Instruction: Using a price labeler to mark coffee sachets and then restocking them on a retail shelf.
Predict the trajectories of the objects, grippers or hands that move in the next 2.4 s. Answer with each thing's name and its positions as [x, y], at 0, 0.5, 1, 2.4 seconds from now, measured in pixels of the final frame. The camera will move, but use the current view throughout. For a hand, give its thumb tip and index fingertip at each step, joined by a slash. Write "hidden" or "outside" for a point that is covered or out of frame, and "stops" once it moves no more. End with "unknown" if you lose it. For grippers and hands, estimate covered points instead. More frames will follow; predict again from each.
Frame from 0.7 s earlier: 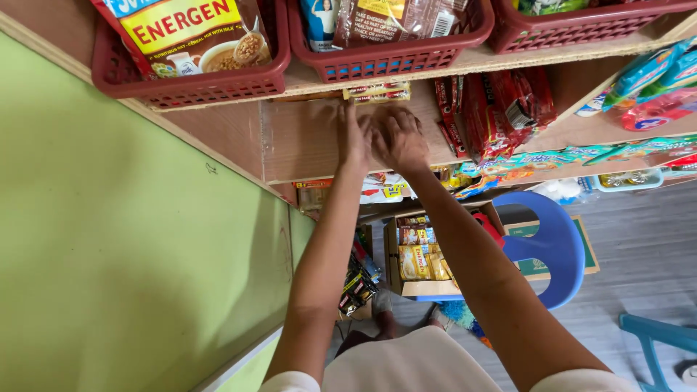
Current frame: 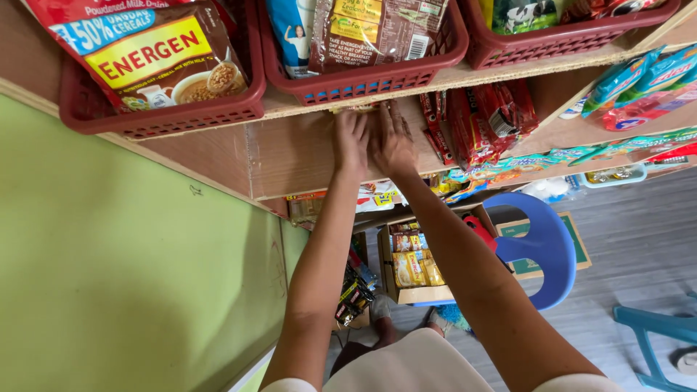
black Kopiko coffee sachet strips: [352, 301] [352, 301] [352, 301] [322, 276]
left hand: [342, 112]/[351, 107] [374, 82]/[371, 81] [377, 107]/[367, 82] [338, 291]/[338, 294]
right hand: [372, 138]/[385, 103] [373, 138]/[385, 100] [366, 138]/[376, 106] [414, 308]/[408, 298]

